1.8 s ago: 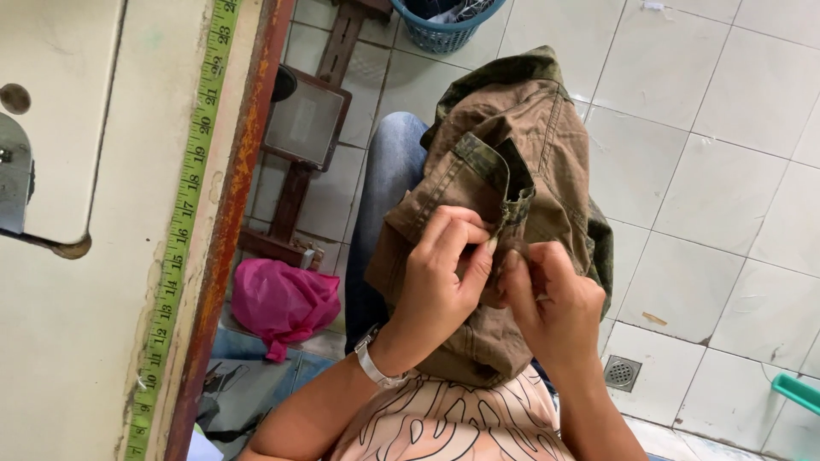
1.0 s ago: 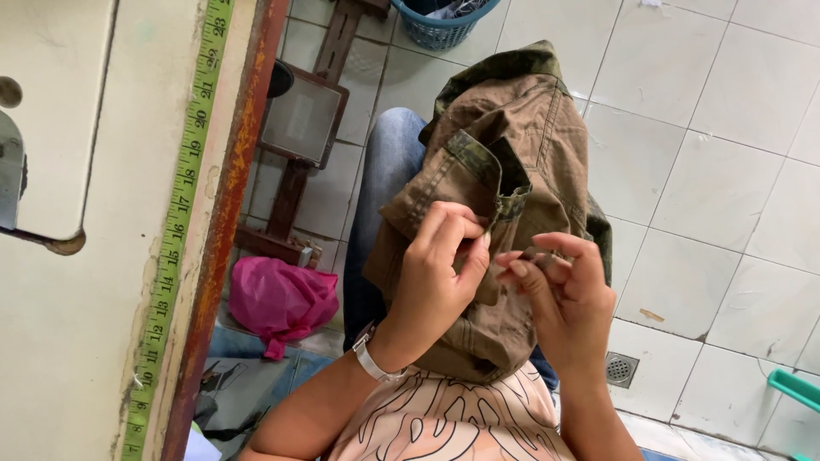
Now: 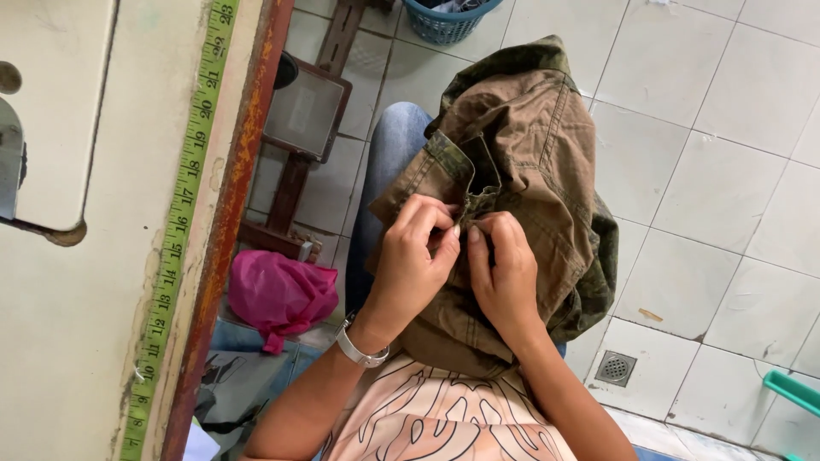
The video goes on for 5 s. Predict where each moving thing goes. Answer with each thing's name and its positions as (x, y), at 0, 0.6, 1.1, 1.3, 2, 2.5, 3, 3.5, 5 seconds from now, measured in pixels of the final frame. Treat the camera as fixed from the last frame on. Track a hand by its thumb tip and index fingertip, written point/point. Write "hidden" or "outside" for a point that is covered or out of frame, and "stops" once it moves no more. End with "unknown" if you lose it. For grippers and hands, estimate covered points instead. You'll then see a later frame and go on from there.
small razor blade: hidden hidden hidden hidden hidden (500, 260) (477, 251) (485, 255) (505, 278)
left hand: (453, 224)/(446, 230) (455, 226)/(451, 235) (451, 223)/(447, 232) (453, 222)/(448, 230) (455, 223)/(450, 234) (459, 223)/(456, 228) (457, 229)/(457, 232) (470, 236)/(467, 238) (473, 241)/(472, 240)
right hand: (472, 229)/(472, 234) (468, 231)/(472, 238) (472, 231)/(476, 246) (470, 230)/(476, 248) (465, 234)/(475, 249) (511, 245)/(509, 254) (476, 240)/(483, 257) (488, 244)/(499, 263) (491, 246)/(489, 258)

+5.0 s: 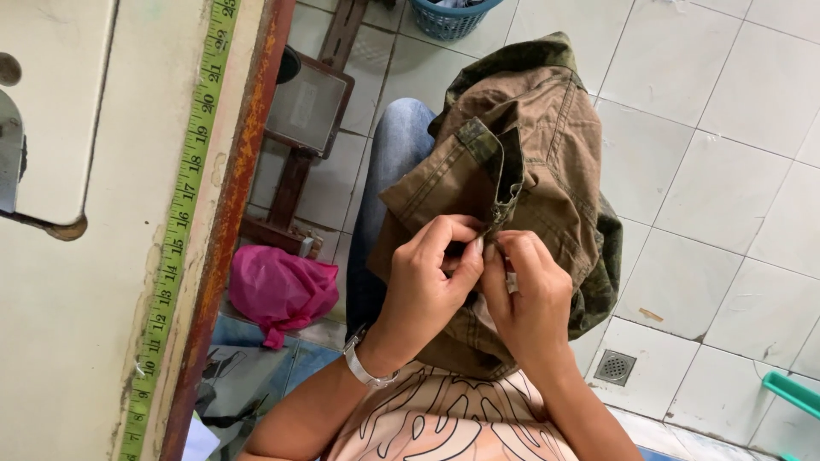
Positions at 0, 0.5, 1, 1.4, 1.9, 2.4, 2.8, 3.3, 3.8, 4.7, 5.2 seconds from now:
small razor blade: (510, 278) (509, 277) (513, 276) (513, 277) (509, 279) (498, 260) (513, 250) (516, 253) (533, 253) hidden hidden
left hand: (478, 239)/(477, 238) (478, 238)/(478, 244) (477, 235)/(477, 240) (481, 237)/(482, 242) (482, 238)/(482, 244) (472, 227)/(468, 232) (462, 224)/(463, 235) (473, 225)/(470, 233) (471, 216)/(474, 227) (441, 216)/(439, 220) (439, 217)/(437, 223)
right hand: (495, 245)/(494, 257) (495, 243)/(494, 256) (495, 245)/(498, 263) (501, 241)/(500, 254) (492, 247)/(491, 256) (505, 242)/(511, 264) (525, 229)/(531, 255) (526, 233)/(532, 263) (547, 236)/(543, 250) (458, 223)/(461, 231) (454, 223)/(458, 235)

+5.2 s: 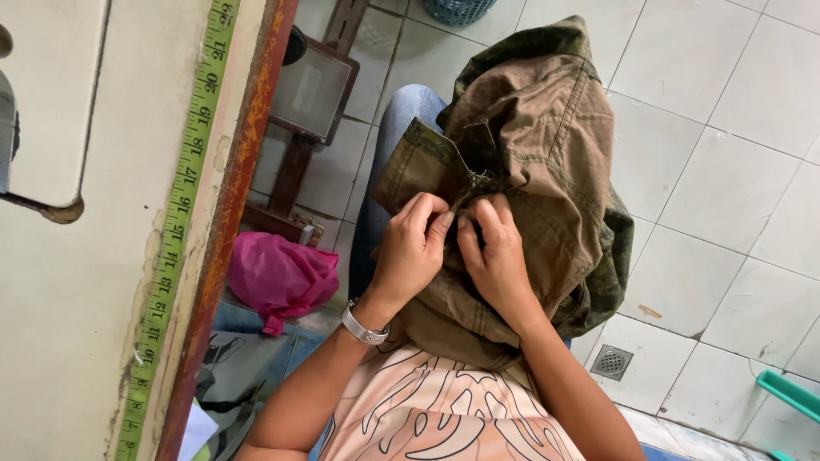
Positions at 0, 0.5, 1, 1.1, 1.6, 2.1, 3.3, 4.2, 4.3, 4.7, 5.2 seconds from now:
left hand: (449, 210)/(446, 216) (445, 210)/(445, 217) (443, 212)/(443, 218) (443, 212)/(443, 218) (441, 211)/(441, 217) (441, 211)/(444, 217) (443, 217)/(439, 221) (443, 214)/(439, 222) (443, 214)/(439, 222) (449, 226)/(438, 226) (439, 225)/(430, 231)

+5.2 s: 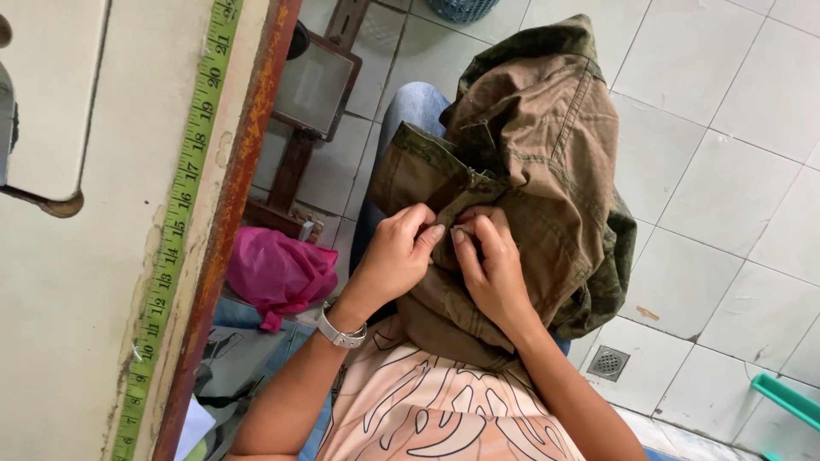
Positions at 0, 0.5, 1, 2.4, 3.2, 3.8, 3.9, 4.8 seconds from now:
left hand: (441, 225)/(433, 231) (440, 224)/(434, 232) (439, 225)/(435, 233) (439, 230)/(433, 243) (433, 234)/(427, 247) (433, 233)/(429, 246) (433, 232)/(429, 245) (470, 192)/(468, 200)
right hand: (459, 230)/(462, 241) (455, 232)/(458, 242) (453, 235)/(456, 245) (451, 240)/(457, 253) (448, 241)/(452, 257) (448, 245)/(451, 261) (445, 246)/(452, 261) (489, 245)/(497, 270)

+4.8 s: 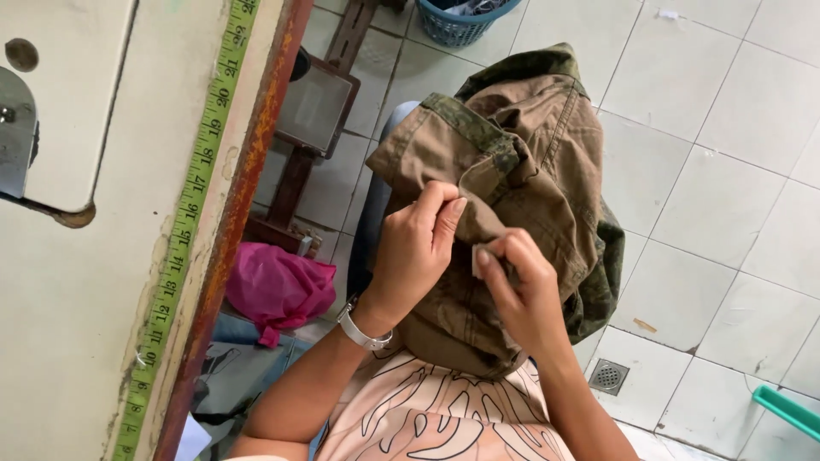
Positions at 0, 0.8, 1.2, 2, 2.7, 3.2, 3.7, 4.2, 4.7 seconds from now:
small razor blade: (479, 260) (458, 242) (446, 243) (443, 250) (442, 250) (438, 250) (438, 254) (460, 253) (488, 251)
left hand: (459, 198)/(458, 207) (442, 229)/(437, 231) (432, 228)/(430, 233) (424, 230)/(423, 239) (425, 232)/(421, 239) (426, 232)/(424, 238) (424, 230)/(423, 238) (426, 233)/(422, 239) (453, 185)/(453, 191)
right hand: (478, 249)/(486, 272) (462, 236)/(465, 245) (450, 237)/(458, 252) (447, 242)/(453, 257) (444, 242)/(450, 255) (442, 248)/(451, 263) (441, 248)/(450, 263) (437, 253)/(445, 261) (490, 243)/(495, 255)

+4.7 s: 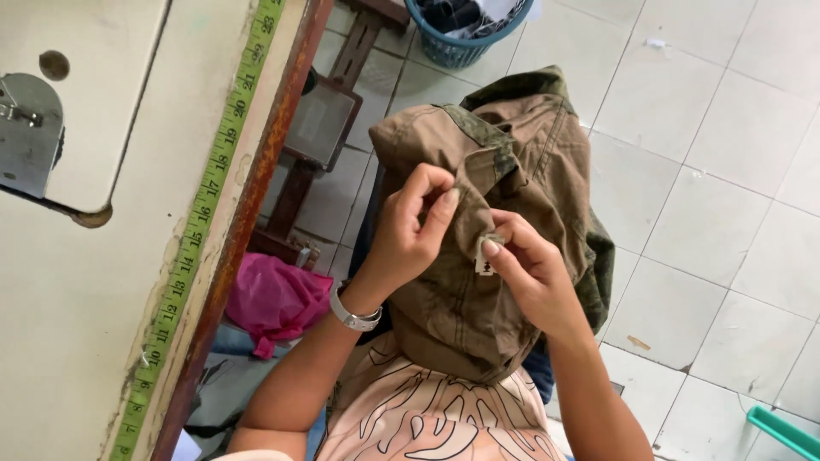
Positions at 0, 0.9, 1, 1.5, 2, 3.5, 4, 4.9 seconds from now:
brown and green camouflage garment: (493, 218) (486, 242) (481, 243) (487, 246) (504, 245) (492, 227) (495, 226) (475, 215)
small razor blade: (484, 257) (525, 276) hidden hidden hidden hidden hidden (508, 284)
left hand: (453, 194)/(452, 200) (403, 272)/(404, 275) (407, 284)/(410, 283) (432, 273)/(430, 259) (462, 300)/(446, 270) (453, 314)/(449, 333) (457, 313)/(451, 328) outside
right hand: (486, 250)/(491, 261) (536, 268)/(529, 272) (502, 254)/(491, 243) (464, 298)/(456, 290) (498, 284)/(492, 276) (497, 313)/(501, 312) (500, 316)/(497, 313) (508, 290)/(497, 274)

